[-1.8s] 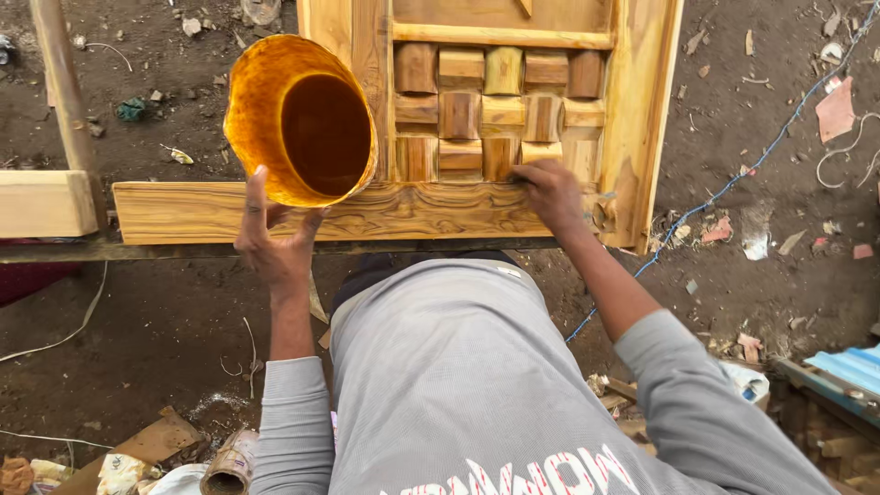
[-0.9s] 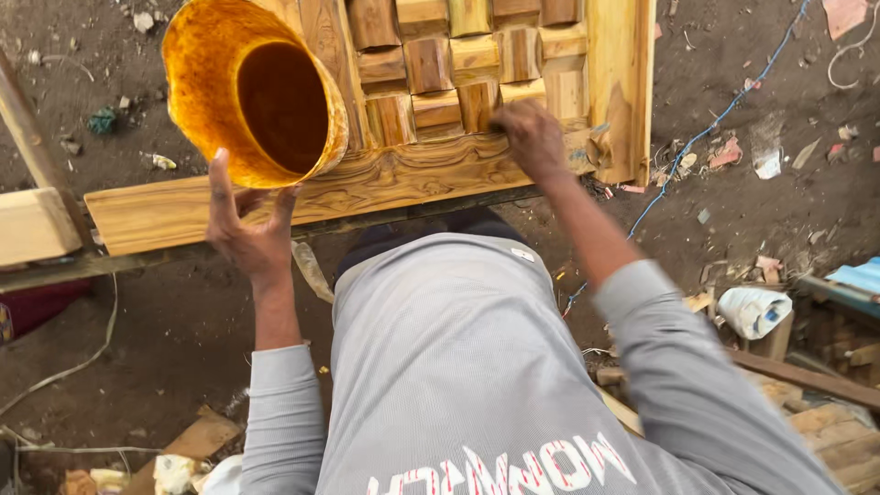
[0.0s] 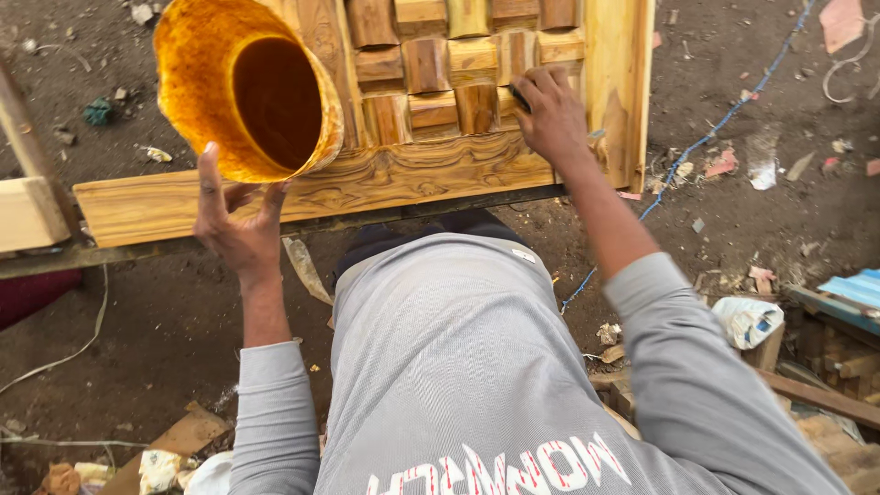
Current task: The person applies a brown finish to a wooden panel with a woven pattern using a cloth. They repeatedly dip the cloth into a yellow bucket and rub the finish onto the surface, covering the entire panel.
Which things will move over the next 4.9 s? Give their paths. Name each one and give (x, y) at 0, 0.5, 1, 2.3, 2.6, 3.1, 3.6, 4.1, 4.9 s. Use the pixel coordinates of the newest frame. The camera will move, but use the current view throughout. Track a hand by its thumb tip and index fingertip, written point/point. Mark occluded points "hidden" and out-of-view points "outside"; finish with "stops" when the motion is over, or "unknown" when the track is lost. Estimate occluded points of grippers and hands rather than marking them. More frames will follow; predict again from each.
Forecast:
yellow bucket: (249, 89) (246, 94) (249, 89) (232, 107) (227, 108) (227, 125) (224, 120) (219, 107) (253, 84)
small dark cloth: (520, 96) (525, 117) (531, 104) (284, 123) (303, 128) (317, 137) (244, 77) (262, 104) (527, 43)
left hand: (292, 181)/(211, 151) (288, 183)/(203, 152) (292, 180)/(208, 150) (283, 182)/(213, 154) (285, 183)/(211, 154) (285, 188)/(208, 160) (284, 193)/(205, 164) (283, 193)/(213, 158) (294, 169)/(226, 132)
right hand: (519, 108)/(518, 86) (536, 118)/(529, 112) (539, 100)/(526, 90) (287, 131)/(275, 117) (315, 126)/(309, 127) (317, 138)/(310, 137) (253, 90)/(232, 83) (272, 113)/(257, 110) (530, 57)/(526, 22)

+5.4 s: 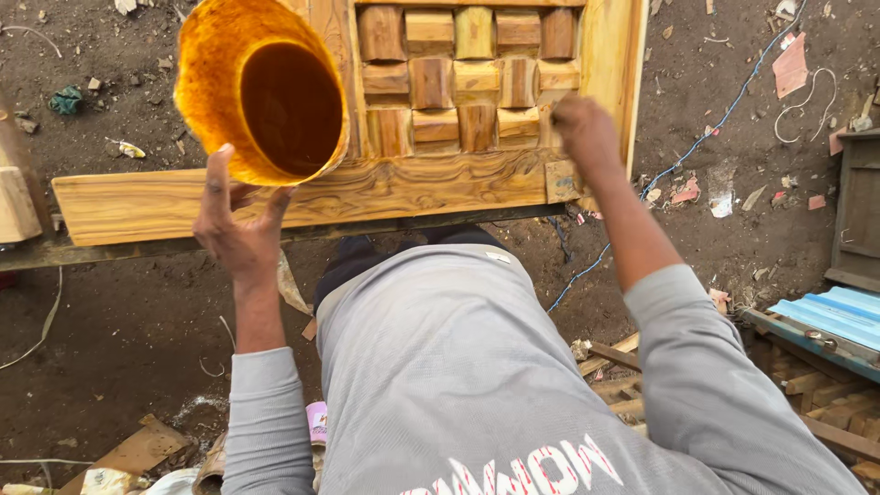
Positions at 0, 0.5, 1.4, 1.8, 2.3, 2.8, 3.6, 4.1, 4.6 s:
yellow bucket: (263, 91) (265, 99) (242, 98) (249, 101) (262, 104) (268, 90) (264, 98) (260, 100) (274, 101)
small dark cloth: (558, 118) (543, 142) (536, 145) (534, 130) (559, 126) (549, 142) (532, 116) (554, 103) (559, 95)
left hand: (299, 183)/(230, 145) (290, 188)/(220, 159) (279, 190)/(205, 158) (278, 197)/(212, 161) (294, 191)/(217, 154) (300, 192)/(228, 153) (299, 190)/(229, 158) (298, 192)/(224, 160) (305, 196)/(235, 163)
right hand: (565, 121)/(556, 126) (549, 141)/(537, 124) (541, 150)/(538, 154) (537, 134)/(534, 128) (568, 126)/(561, 109) (549, 149)/(547, 123) (544, 111)/(545, 103) (550, 101)/(552, 98) (554, 95)/(555, 90)

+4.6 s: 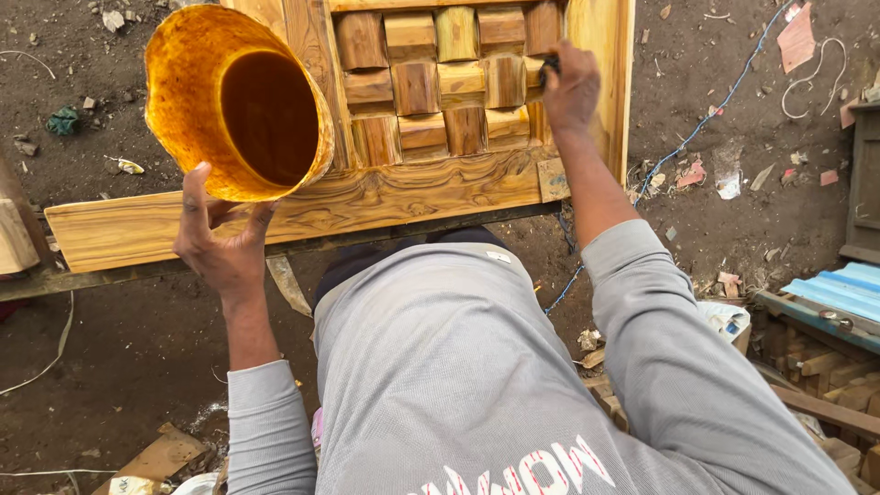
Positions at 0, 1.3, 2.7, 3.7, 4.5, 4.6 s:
yellow bucket: (239, 103) (227, 109) (255, 94) (248, 94) (227, 107) (224, 109)
small dark cloth: (549, 67) (477, 68) (649, 198) (525, 214) (583, 134) (575, 109)
left hand: (281, 197)/(208, 169) (267, 200)/(188, 169) (309, 195)/(228, 140) (314, 179)/(241, 133) (302, 189)/(233, 152) (301, 191)/(232, 154)
right hand: (543, 67)/(544, 62) (481, 63)/(475, 64) (668, 193)/(660, 185) (533, 192)/(533, 196) (569, 145)/(583, 118) (566, 123)/(574, 97)

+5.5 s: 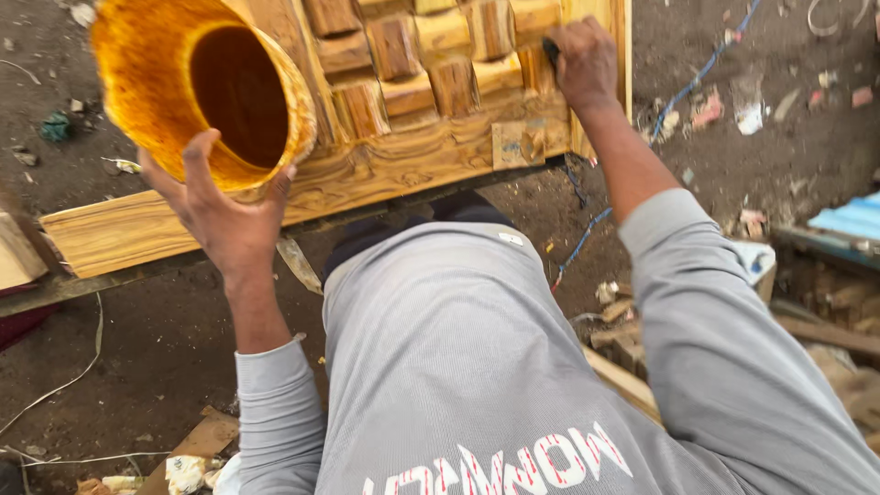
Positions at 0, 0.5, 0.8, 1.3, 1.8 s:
yellow bucket: (206, 85) (205, 99) (205, 107) (214, 111) (209, 116)
small dark cloth: (551, 51) (555, 62) (545, 80) (543, 87) (537, 91)
right hand: (567, 42)/(554, 42) (563, 55)/(558, 52) (543, 80)/(542, 65) (549, 78)/(542, 75) (538, 99)/(536, 85)

